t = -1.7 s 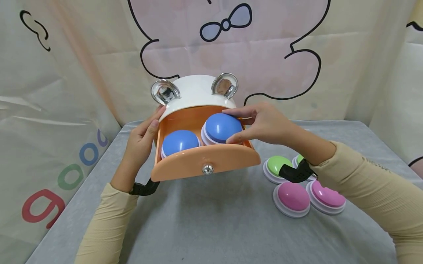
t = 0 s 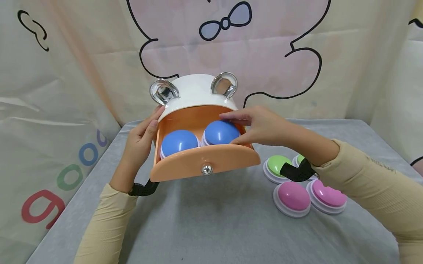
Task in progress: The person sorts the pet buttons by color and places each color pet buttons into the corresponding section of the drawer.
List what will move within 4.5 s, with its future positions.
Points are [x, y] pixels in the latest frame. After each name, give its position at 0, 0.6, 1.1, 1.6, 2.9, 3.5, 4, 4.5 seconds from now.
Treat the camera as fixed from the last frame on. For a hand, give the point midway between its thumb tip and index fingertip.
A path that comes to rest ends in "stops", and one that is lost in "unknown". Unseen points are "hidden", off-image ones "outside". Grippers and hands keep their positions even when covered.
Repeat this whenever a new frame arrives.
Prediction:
orange drawer: [205, 150] [205, 150] [205, 150] [205, 150] [202, 147] [201, 144] [200, 140] [200, 136]
right hand: [226, 132] [238, 142] [214, 196] [204, 186] [200, 171] [201, 165] [199, 158] [198, 151]

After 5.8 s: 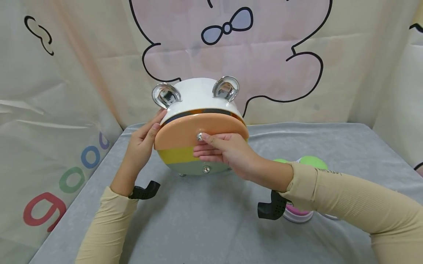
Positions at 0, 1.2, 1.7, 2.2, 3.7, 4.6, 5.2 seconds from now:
yellow drawer: [188, 155] [188, 155] [188, 155] [203, 147] [206, 164] [207, 174] [208, 178]
right hand: [201, 140] [201, 134] [208, 163] [205, 155] [206, 189] [210, 205] [212, 213]

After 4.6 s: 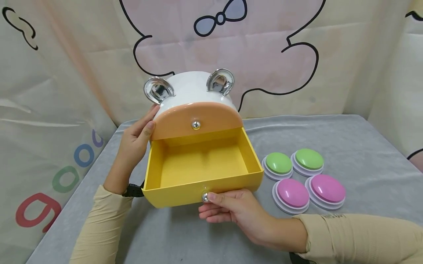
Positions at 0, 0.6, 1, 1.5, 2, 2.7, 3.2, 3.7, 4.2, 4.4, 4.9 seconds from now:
green pet button: [278, 166] [278, 166] [278, 166] [278, 166] [278, 166] [278, 166] [278, 165] [278, 164] [281, 151] [281, 139] [256, 121]
right hand: [206, 201] [208, 210] [213, 222] [255, 210] [279, 156] [281, 154] [281, 160] [280, 164] [283, 149] [283, 138] [260, 121]

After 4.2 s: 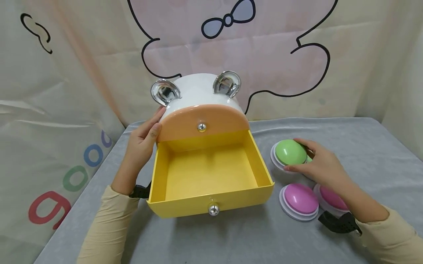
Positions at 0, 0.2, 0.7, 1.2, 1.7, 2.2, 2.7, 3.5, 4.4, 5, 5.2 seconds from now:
green pet button: [289, 155] [288, 142] [262, 125] [214, 150] [189, 167] [182, 177] [183, 181] stops
right hand: [291, 153] [291, 141] [267, 124] [216, 148] [189, 165] [181, 177] [184, 180] [192, 176] [309, 148] [329, 150] [331, 151]

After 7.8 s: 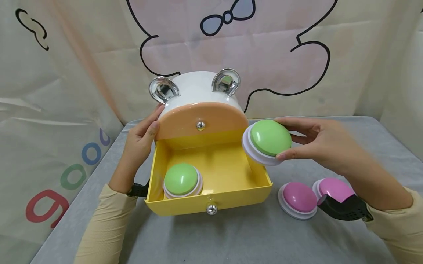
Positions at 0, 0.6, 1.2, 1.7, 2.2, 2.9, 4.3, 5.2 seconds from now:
yellow drawer: [208, 175] [208, 175] [208, 175] [208, 175] [208, 175] [208, 175] [208, 174] [205, 166]
green pet button: [267, 142] [233, 152] [221, 167] [220, 172] stops
right hand: [279, 138] [239, 149] [223, 168] [222, 173] [225, 176] [235, 172] [212, 216] [207, 197]

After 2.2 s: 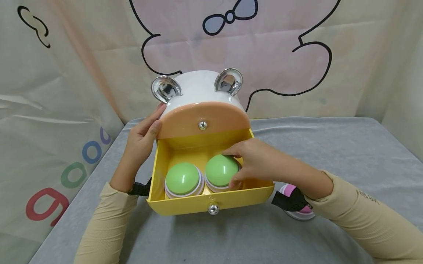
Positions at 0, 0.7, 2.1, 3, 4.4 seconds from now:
yellow drawer: [210, 175] [210, 175] [210, 174] [207, 166] [205, 153]
right hand: [226, 176] [238, 172] [214, 216] [209, 197] [206, 166]

